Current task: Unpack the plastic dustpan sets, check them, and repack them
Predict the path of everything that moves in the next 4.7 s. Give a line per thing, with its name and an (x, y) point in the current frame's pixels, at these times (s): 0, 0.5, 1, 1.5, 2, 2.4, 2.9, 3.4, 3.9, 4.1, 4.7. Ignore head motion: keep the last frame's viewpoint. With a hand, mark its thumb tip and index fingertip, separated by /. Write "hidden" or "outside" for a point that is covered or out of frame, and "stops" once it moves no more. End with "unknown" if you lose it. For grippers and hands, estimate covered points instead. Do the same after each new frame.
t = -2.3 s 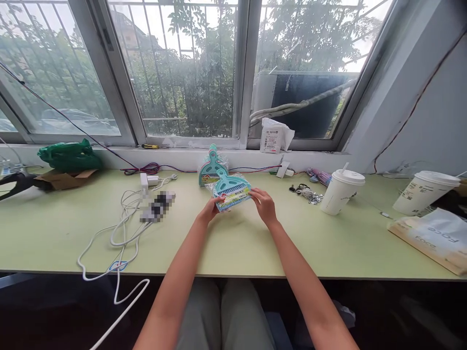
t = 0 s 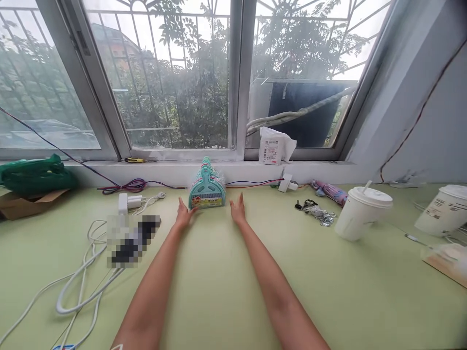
teal plastic dustpan: (207, 192) (207, 192) (207, 192) (205, 196) (215, 224) (213, 238) (218, 227) (235, 224) (235, 221) (225, 225) (227, 230)
teal hand brush with blue bristles: (207, 188) (207, 188) (207, 188) (205, 192) (214, 218) (212, 232) (214, 222) (232, 221) (232, 218) (222, 221) (226, 228)
colorful paper label: (207, 202) (207, 202) (207, 202) (204, 206) (214, 236) (216, 252) (222, 245) (241, 231) (241, 229) (232, 234) (295, 235)
clear plastic bag: (207, 190) (207, 190) (207, 190) (205, 194) (215, 221) (212, 234) (206, 211) (144, 217) (161, 232) stops
left hand: (196, 206)/(179, 195) (186, 226)/(177, 207) (177, 225)/(172, 209) (179, 221)/(177, 212) (188, 216)/(188, 211) (206, 228)/(205, 218) (198, 221)/(206, 221) (149, 216)/(140, 218) (197, 218)/(200, 212) (211, 220)/(215, 217) (212, 222)/(213, 219)
right hand: (230, 201)/(238, 191) (233, 225)/(233, 210) (235, 222)/(228, 215) (222, 200)/(223, 197) (233, 220)/(236, 221) (225, 240)/(228, 240) (229, 233)/(235, 230) (244, 227)/(249, 223) (243, 225)/(248, 222) (236, 227)/(239, 224) (245, 218)/(245, 225)

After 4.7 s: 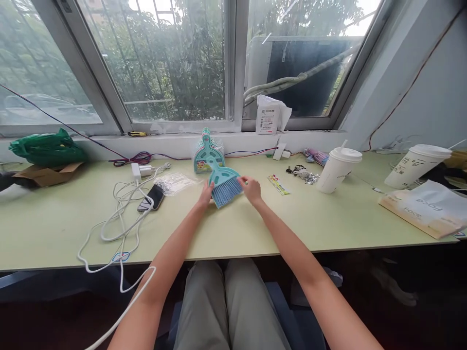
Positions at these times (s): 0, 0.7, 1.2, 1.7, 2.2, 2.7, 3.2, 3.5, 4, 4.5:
teal plastic dustpan: (225, 185) (228, 190) (227, 191) (221, 195) (227, 198) (226, 196) (243, 198) (237, 195) (241, 197) (247, 196)
teal hand brush with blue bristles: (224, 183) (231, 183) (230, 185) (268, 197) (275, 194) (266, 200) (241, 193) (236, 192) (240, 194) (246, 193)
left hand: (213, 180)/(214, 179) (225, 186)/(225, 176) (218, 181)/(220, 174) (203, 184)/(202, 189) (210, 192)/(207, 200) (209, 195)/(207, 202) (234, 201)/(231, 207) (225, 199)/(226, 188) (219, 197)/(224, 199) (227, 191)/(228, 179)
right hand: (240, 176)/(240, 183) (231, 180)/(235, 180) (232, 176)/(235, 181) (253, 189)/(256, 187) (258, 193)/(261, 188) (257, 195)/(255, 187) (238, 191)/(235, 182) (233, 193)/(230, 185) (234, 196)/(232, 181) (238, 188)/(240, 179)

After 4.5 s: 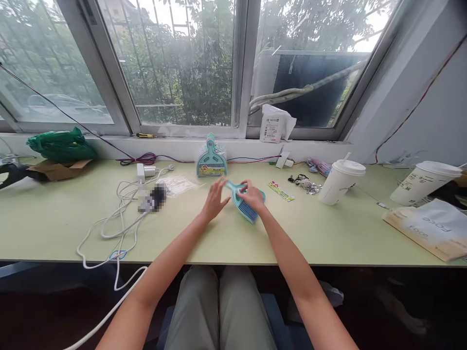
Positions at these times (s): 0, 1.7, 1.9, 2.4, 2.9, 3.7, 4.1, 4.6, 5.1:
teal plastic dustpan: (247, 203) (224, 187) (224, 186) (225, 186) (224, 186) (225, 186) (231, 185) (228, 189) (228, 194)
teal hand brush with blue bristles: (247, 200) (223, 186) (222, 182) (223, 183) (221, 182) (222, 181) (228, 182) (224, 187) (225, 193)
colorful paper label: (280, 191) (244, 181) (235, 187) (228, 191) (228, 191) (228, 189) (234, 189) (233, 192) (233, 194)
clear plastic bag: (180, 186) (180, 186) (180, 186) (180, 186) (180, 186) (180, 186) (180, 186) (182, 202) (186, 197)
left hand: (228, 196)/(229, 185) (219, 184)/(218, 183) (222, 189)/(220, 184) (220, 188)/(219, 185) (220, 193)/(217, 187) (219, 193)/(217, 186) (210, 183)/(209, 182) (205, 197)/(200, 190) (197, 197)/(199, 191)
right hand: (240, 194)/(242, 185) (242, 182)/(241, 175) (223, 195)/(222, 185) (219, 197)/(221, 183) (218, 199)/(218, 187) (235, 189)/(239, 186) (236, 189)/(240, 188) (235, 192)/(237, 189) (236, 195)/(237, 191)

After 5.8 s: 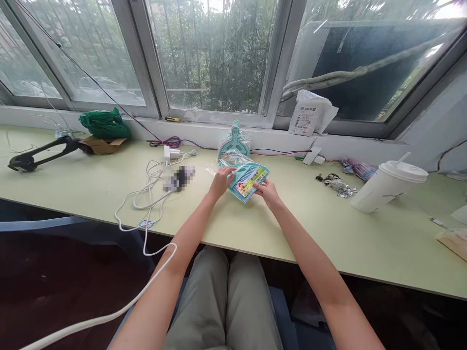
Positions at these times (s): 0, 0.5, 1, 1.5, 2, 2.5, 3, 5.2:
teal plastic dustpan: (247, 180) (252, 170) (258, 166) (252, 169) (247, 171) (254, 170) (243, 178) (246, 177)
teal hand brush with blue bristles: (244, 177) (250, 165) (256, 162) (249, 164) (245, 166) (252, 165) (240, 175) (246, 173)
colorful paper label: (252, 182) (256, 177) (262, 176) (255, 177) (255, 176) (262, 176) (253, 180) (248, 183)
clear plastic bag: (229, 165) (235, 157) (242, 159) (240, 158) (241, 163) (248, 164) (241, 173) (247, 175)
left hand: (234, 174)/(238, 170) (238, 169)/(243, 170) (252, 180)/(256, 177) (245, 178)/(243, 178) (244, 179)/(248, 179) (249, 185)/(257, 176) (247, 180)/(253, 168) unknown
right hand: (252, 182)/(255, 179) (256, 177)/(259, 177) (261, 174)/(264, 174) (251, 179)/(256, 178) (246, 181)/(250, 180) (254, 177)/(258, 178) (244, 184)/(248, 182) (264, 178)/(260, 177)

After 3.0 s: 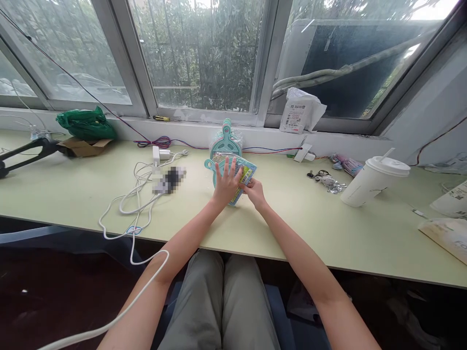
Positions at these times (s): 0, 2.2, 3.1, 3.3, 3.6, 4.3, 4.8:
teal plastic dustpan: (235, 178) (238, 177) (244, 177) (248, 172) (250, 168) (270, 153) (265, 144)
teal hand brush with blue bristles: (232, 175) (237, 173) (243, 171) (248, 166) (250, 164) (270, 149) (266, 141)
colorful paper label: (245, 180) (240, 183) (246, 186) (248, 181) (249, 179) (267, 161) (264, 152)
clear plastic bag: (233, 173) (238, 175) (243, 174) (248, 170) (250, 167) (270, 152) (265, 143)
right hand: (237, 184)/(241, 182) (256, 177)/(253, 177) (257, 179)/(260, 173) (262, 178)/(263, 175) (262, 177)/(267, 174) (282, 160)/(284, 156) (278, 149)/(280, 143)

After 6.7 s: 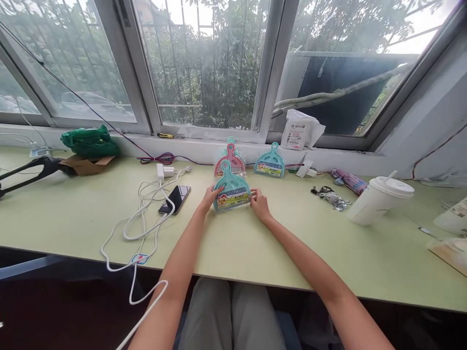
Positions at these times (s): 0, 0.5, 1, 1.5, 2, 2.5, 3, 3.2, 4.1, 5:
teal plastic dustpan: (231, 192) (237, 190) (251, 195) (266, 192) (254, 194) (239, 193) (250, 208) (250, 207) (220, 190) (251, 208)
teal hand brush with blue bristles: (231, 186) (235, 185) (247, 191) (263, 189) (251, 190) (237, 190) (254, 202) (254, 201) (265, 207) (275, 210)
colorful paper label: (233, 200) (240, 198) (258, 200) (272, 197) (261, 200) (308, 196) (316, 206) stops
clear plastic bag: (231, 190) (237, 190) (239, 189) (179, 174) (177, 185) stops
left hand: (225, 186)/(224, 184) (226, 186)/(221, 181) (233, 194)/(232, 191) (196, 178)/(190, 176) (230, 188)/(233, 187) (224, 184)/(228, 185) (248, 194)/(253, 197) (246, 193)/(250, 188) (206, 184)/(205, 184) (237, 204)/(234, 211)
right hand: (249, 194)/(248, 191) (245, 205)/(246, 213) (257, 199)/(262, 195) (270, 196)/(275, 194) (260, 197)/(263, 194) (285, 189)/(277, 197) (259, 195)/(258, 198) (258, 194)/(259, 196) (263, 196)/(268, 200) (271, 201)/(273, 201)

